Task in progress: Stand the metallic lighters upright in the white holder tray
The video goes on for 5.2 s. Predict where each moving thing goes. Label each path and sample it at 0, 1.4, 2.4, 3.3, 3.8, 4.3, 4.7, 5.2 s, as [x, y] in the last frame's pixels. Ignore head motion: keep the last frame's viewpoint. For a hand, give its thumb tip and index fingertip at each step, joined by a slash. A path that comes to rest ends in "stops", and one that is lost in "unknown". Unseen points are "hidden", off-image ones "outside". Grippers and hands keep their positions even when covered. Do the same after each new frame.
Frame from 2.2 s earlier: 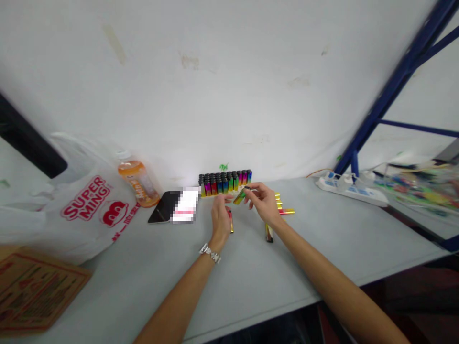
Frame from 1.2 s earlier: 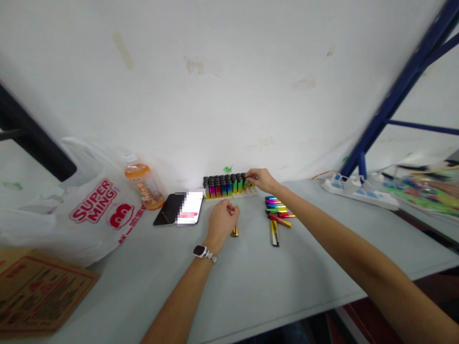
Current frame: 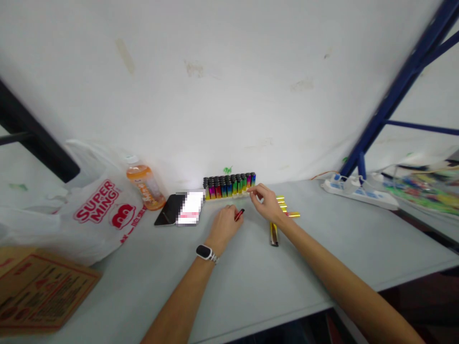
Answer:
red-gold metallic lighter: [238, 216] [238, 211] [235, 211] [237, 211] [239, 213] [251, 188] [250, 183] [250, 183]
left hand: [240, 215]/[239, 218] [235, 200]/[240, 215] [231, 197]/[240, 217] [235, 200]/[240, 216] unknown
right hand: [252, 194]/[247, 192] [250, 207]/[246, 205] [250, 207]/[245, 206] [249, 208]/[245, 207] [242, 212]/[241, 208] [255, 184]/[255, 182] [252, 181]/[248, 179] [252, 180]/[246, 179]

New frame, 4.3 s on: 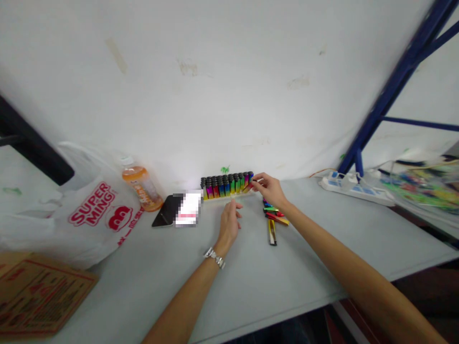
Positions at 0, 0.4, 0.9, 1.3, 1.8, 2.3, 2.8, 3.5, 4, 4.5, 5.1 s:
blue-gold metallic lighter: [271, 198] [271, 198] [271, 198] [271, 198] [271, 198] hidden hidden [241, 200] [237, 199] [242, 207] [252, 204]
green-gold metallic lighter: [271, 209] [271, 209] [271, 209] [271, 209] [271, 209] [258, 210] [249, 211] [253, 214] stops
red-gold metallic lighter: [278, 219] [278, 219] [278, 219] [278, 219] [278, 219] [286, 221] [253, 226] stops
silver-gold metallic lighter: [272, 232] [272, 232] [272, 232] [272, 232] [272, 232] [290, 225] [249, 231] [239, 227] [239, 227] hidden hidden
left hand: [232, 200]/[241, 209] [234, 201]/[243, 211] [234, 200]/[244, 211] [234, 201]/[244, 213] [265, 215]/[266, 208] [279, 212]/[277, 198] [249, 215]/[251, 204] [232, 203]/[231, 198] [239, 199]/[240, 202] [246, 208]/[247, 207] [249, 211]/[253, 209]
right hand: [252, 183]/[252, 181] [249, 181]/[245, 179] [249, 180]/[244, 179] [248, 184]/[244, 176] [270, 193]/[266, 186] [274, 196]/[268, 196] [252, 205]/[244, 200] [249, 204]/[248, 201] [242, 210]/[245, 207] [242, 200]/[243, 214] [246, 203]/[245, 215]

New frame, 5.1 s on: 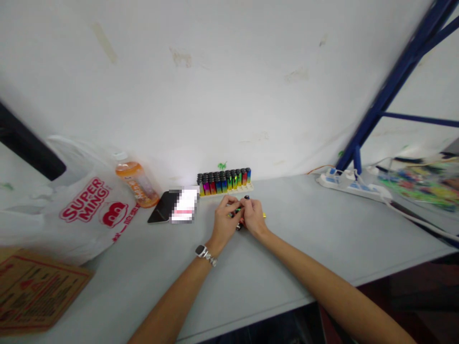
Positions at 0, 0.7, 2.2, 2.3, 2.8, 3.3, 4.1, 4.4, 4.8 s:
blue-gold metallic lighter: [246, 200] [246, 200] [252, 180] [252, 176] stops
purple-gold metallic lighter: [244, 201] [244, 201] [244, 201] [244, 201] [244, 201] [244, 201] [241, 197] [247, 184] [253, 195]
left hand: [244, 207]/[248, 205] [244, 207]/[248, 205] [240, 204]/[242, 207] [242, 206]/[243, 208] [244, 208]/[245, 209] [238, 205]/[240, 207] [222, 204]/[225, 202] [225, 201]/[226, 202] [227, 200]/[229, 204]
right hand: [241, 199]/[241, 211] [240, 197]/[242, 212] [253, 179]/[252, 175] [254, 176]/[251, 172] [250, 176]/[251, 174] [249, 183]/[249, 170] [242, 203]/[244, 201] [240, 179]/[245, 188] [244, 190]/[248, 203]

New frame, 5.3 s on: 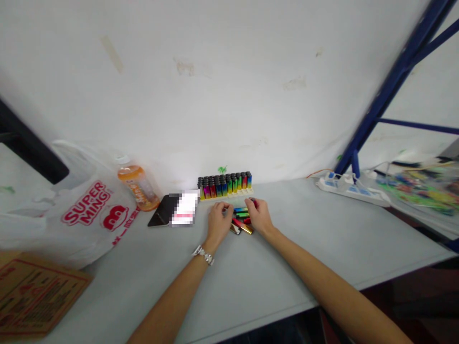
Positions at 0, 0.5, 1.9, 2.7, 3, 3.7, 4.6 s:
purple-gold metallic lighter: [255, 203] [252, 204] [249, 198] [243, 184] stops
blue-gold metallic lighter: [242, 209] [242, 209] [242, 209] [242, 209] [242, 209] [242, 209] [229, 205]
right hand: [246, 199]/[246, 210] [244, 200]/[247, 211] [241, 198]/[241, 200] [242, 184]/[240, 182] [241, 184]/[238, 182] [242, 188]/[236, 178] [241, 209]/[242, 207]

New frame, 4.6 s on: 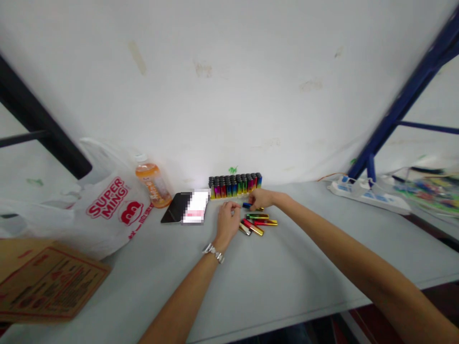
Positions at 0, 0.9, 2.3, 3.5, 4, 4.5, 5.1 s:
blue-gold metallic lighter: [251, 205] [264, 198] [267, 202] [266, 202] [266, 199] [262, 186] [256, 186]
right hand: [253, 210]/[254, 208] [257, 194]/[257, 205] [256, 199]/[260, 210] [256, 199]/[259, 208] [261, 196]/[260, 193] [261, 184]/[259, 182] [258, 185]/[254, 180]

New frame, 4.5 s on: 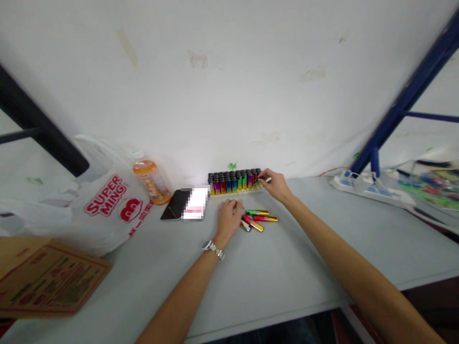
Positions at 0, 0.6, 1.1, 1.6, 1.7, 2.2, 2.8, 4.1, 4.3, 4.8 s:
green-gold metallic lighter: [257, 211] [257, 211] [257, 211] [252, 204] [253, 197] [265, 196] [267, 205] [266, 202] [266, 202] [253, 204]
left hand: [240, 201]/[243, 210] [240, 201]/[243, 210] [240, 201]/[243, 210] [239, 200]/[241, 207] [236, 199]/[239, 203] [237, 199]/[241, 205] [239, 198]/[243, 206] [255, 209]/[258, 206] [255, 209]/[258, 206] [252, 205]/[253, 204]
right hand: [260, 180]/[258, 178] [258, 180]/[253, 175] [258, 199]/[254, 190] [250, 209]/[255, 208] [246, 195]/[251, 196] [256, 194]/[256, 201] [254, 201]/[260, 212] [255, 199]/[254, 210] [255, 199]/[254, 210] [251, 201]/[250, 203]

